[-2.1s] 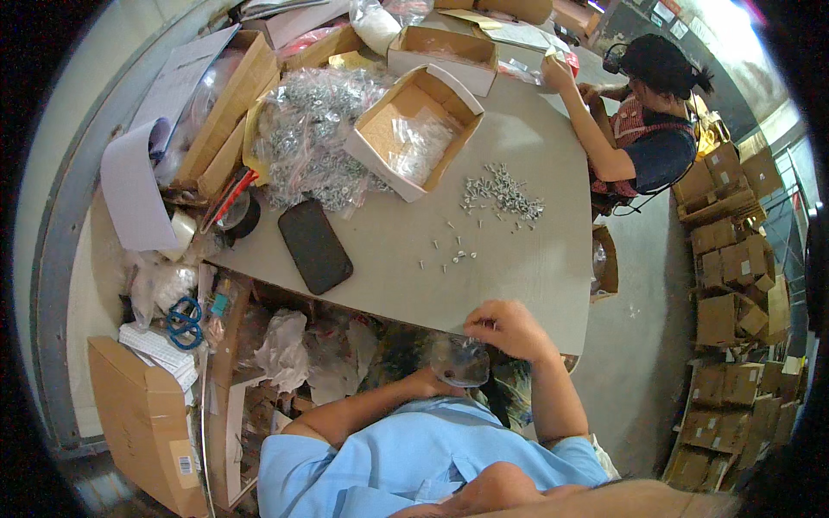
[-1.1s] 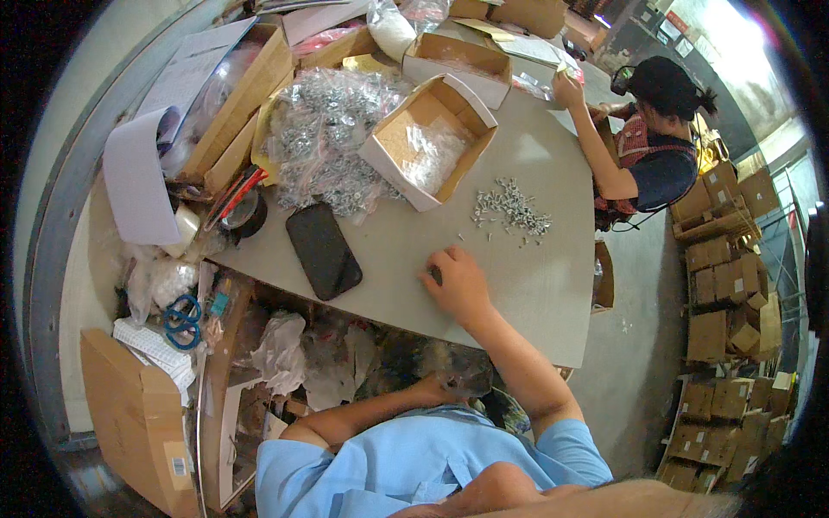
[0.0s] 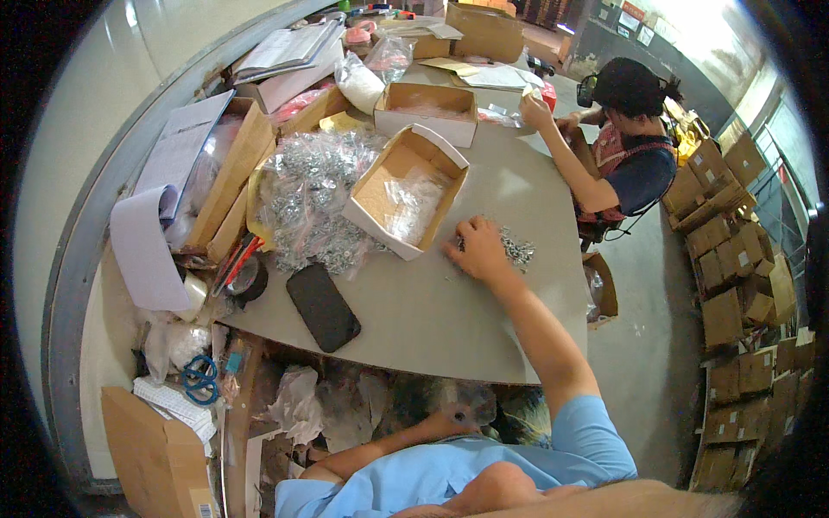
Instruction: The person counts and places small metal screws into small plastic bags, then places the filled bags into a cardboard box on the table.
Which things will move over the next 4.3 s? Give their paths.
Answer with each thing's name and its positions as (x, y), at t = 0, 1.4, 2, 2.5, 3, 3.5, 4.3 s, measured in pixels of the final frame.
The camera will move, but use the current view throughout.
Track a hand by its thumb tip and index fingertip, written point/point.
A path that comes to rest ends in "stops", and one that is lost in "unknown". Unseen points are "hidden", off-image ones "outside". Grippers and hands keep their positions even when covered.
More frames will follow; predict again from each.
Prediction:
small clear plastic bag: hidden hidden hidden hidden hidden (420, 415) (455, 395)
bunch of small metal screws: (474, 242) (466, 311) stops
left hand: (476, 431)/(470, 423) (475, 430)/(471, 419) (474, 431)/(472, 417) (472, 431)/(470, 415) (475, 419)/(474, 406) (420, 445)/(431, 413) (451, 391)/(447, 387)
right hand: (446, 246)/(460, 230) (508, 365)/(501, 338) (485, 361)/(491, 353) (466, 351)/(472, 338) (469, 386)/(471, 381) (435, 427)/(427, 418) (463, 399)/(466, 391)

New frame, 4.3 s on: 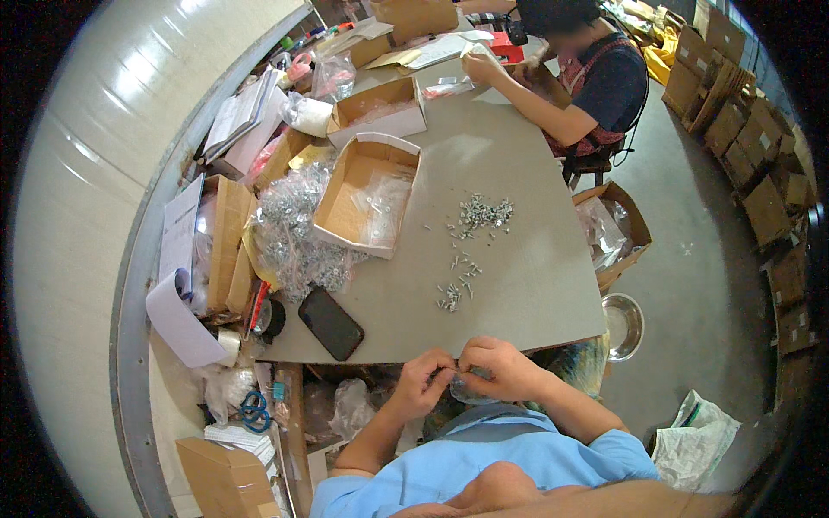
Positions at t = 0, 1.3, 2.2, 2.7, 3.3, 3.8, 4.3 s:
small clear plastic bag: hidden hidden (373, 210) (338, 244) (420, 332) (427, 393) hidden
left hand: (454, 372)/(450, 369) (387, 219)/(384, 213) (381, 221)/(377, 194) (348, 241)/(340, 233) (420, 334)/(416, 313) (428, 375)/(431, 374) (486, 414)/(480, 407)
right hand: (464, 379)/(465, 370) (502, 333)/(507, 328) (447, 276)/(438, 243) (385, 210)/(389, 191) (438, 329)/(441, 314) (484, 295)/(482, 282) (483, 293)/(484, 285)

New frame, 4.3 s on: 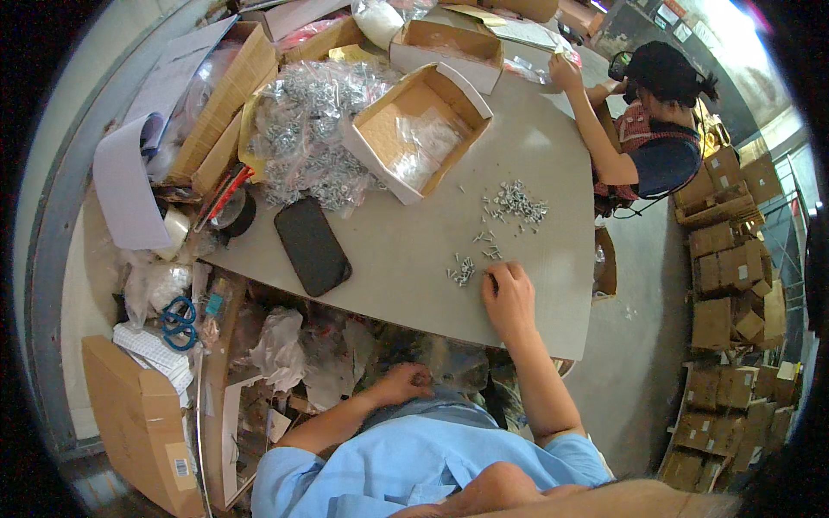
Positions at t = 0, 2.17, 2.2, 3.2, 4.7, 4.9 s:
bunch of small metal screws: (462, 269) (456, 306) (456, 309) (453, 307) hidden hidden
left hand: (431, 394)/(424, 385) (462, 396)/(458, 381) (461, 396)/(459, 381) (462, 394)/(457, 381) (422, 395)/(419, 380) (412, 409)/(424, 379)
right hand: (487, 278)/(490, 270) (457, 316)/(464, 304) (454, 317)/(461, 305) (447, 307)/(455, 293) (452, 350)/(453, 342) (426, 398)/(421, 386)

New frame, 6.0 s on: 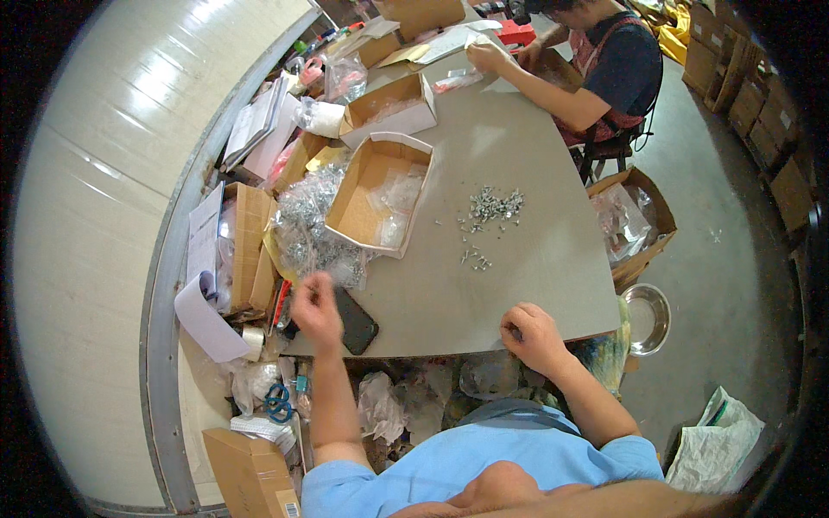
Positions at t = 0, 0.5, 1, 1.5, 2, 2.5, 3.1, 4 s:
small clear plastic bag: hidden hidden (370, 209) (413, 379) hidden hidden hidden hidden
left hand: (324, 276)/(326, 278) (400, 216)/(397, 205) (368, 195)/(366, 189) (430, 362)/(422, 365) (512, 404)/(509, 391) (526, 410)/(533, 394) (523, 412)/(529, 393) (520, 407)/(523, 396)
right hand: (505, 330)/(509, 326) (507, 330)/(510, 327) (505, 332)/(508, 327) (509, 296)/(507, 282) (496, 270)/(496, 258) (481, 278)/(475, 259) (494, 309)/(490, 300) (476, 200)/(483, 194)

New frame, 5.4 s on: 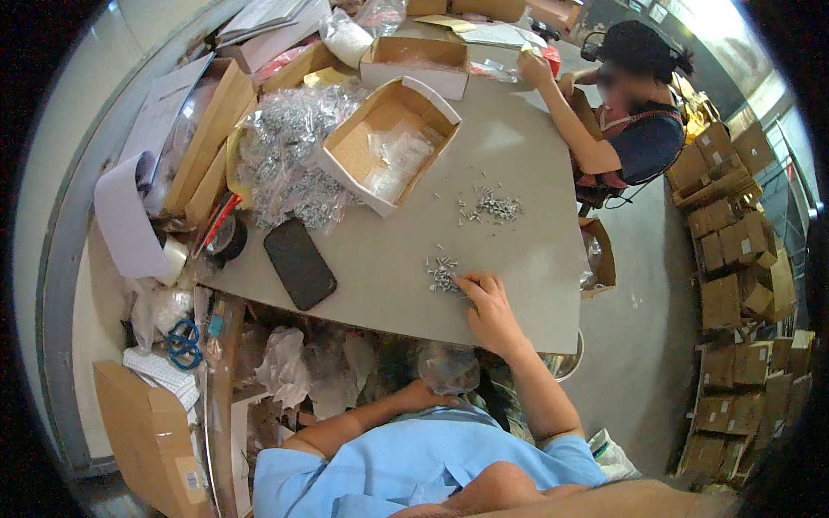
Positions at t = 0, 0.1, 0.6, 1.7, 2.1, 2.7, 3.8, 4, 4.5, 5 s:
left hand: (458, 403)/(456, 381) (457, 404)/(457, 380) (461, 407)/(459, 383) (462, 404)/(460, 382) (459, 404)/(460, 384) (434, 397)/(430, 383) (406, 339)/(402, 339) (298, 209)/(299, 210) (383, 183)/(382, 181) (388, 157)/(385, 154)
right hand: (478, 309)/(460, 280) (476, 323)/(462, 294) (472, 316)/(472, 302) (441, 298)/(438, 285) (446, 324)/(448, 316) (444, 354)/(445, 346) (437, 359)/(442, 351) (463, 333)/(468, 328) (473, 325)/(477, 320) (459, 260)/(458, 257)

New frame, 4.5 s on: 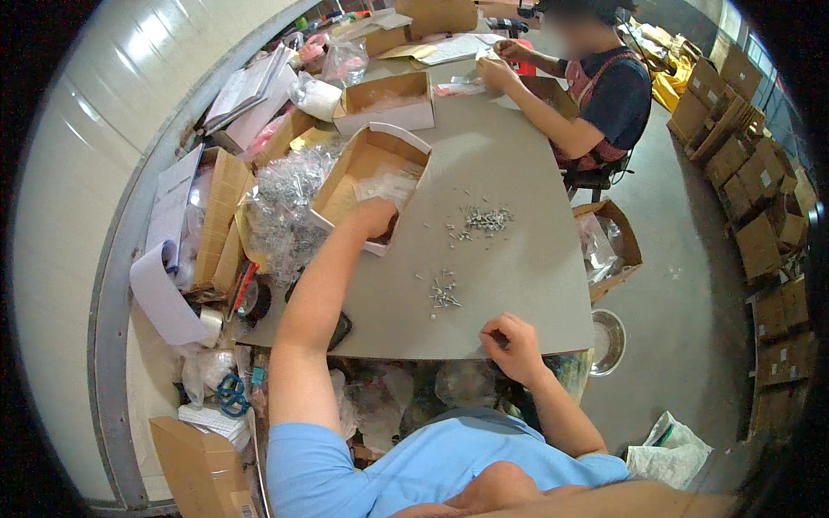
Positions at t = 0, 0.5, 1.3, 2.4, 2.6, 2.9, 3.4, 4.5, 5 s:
small clear plastic bag: hidden (375, 210) (415, 391) hidden hidden hidden hidden hidden hidden
left hand: (385, 222)/(385, 220) (376, 200)/(374, 197) (418, 392)/(420, 386) (497, 413)/(495, 396) stops
right hand: (484, 338)/(488, 333) (463, 278)/(463, 276) (528, 282)/(527, 273) (463, 301)/(460, 289) (455, 297)/(447, 284) (474, 309)/(471, 298) (457, 303)/(444, 288) (473, 328)/(468, 321) (461, 281)/(448, 272)

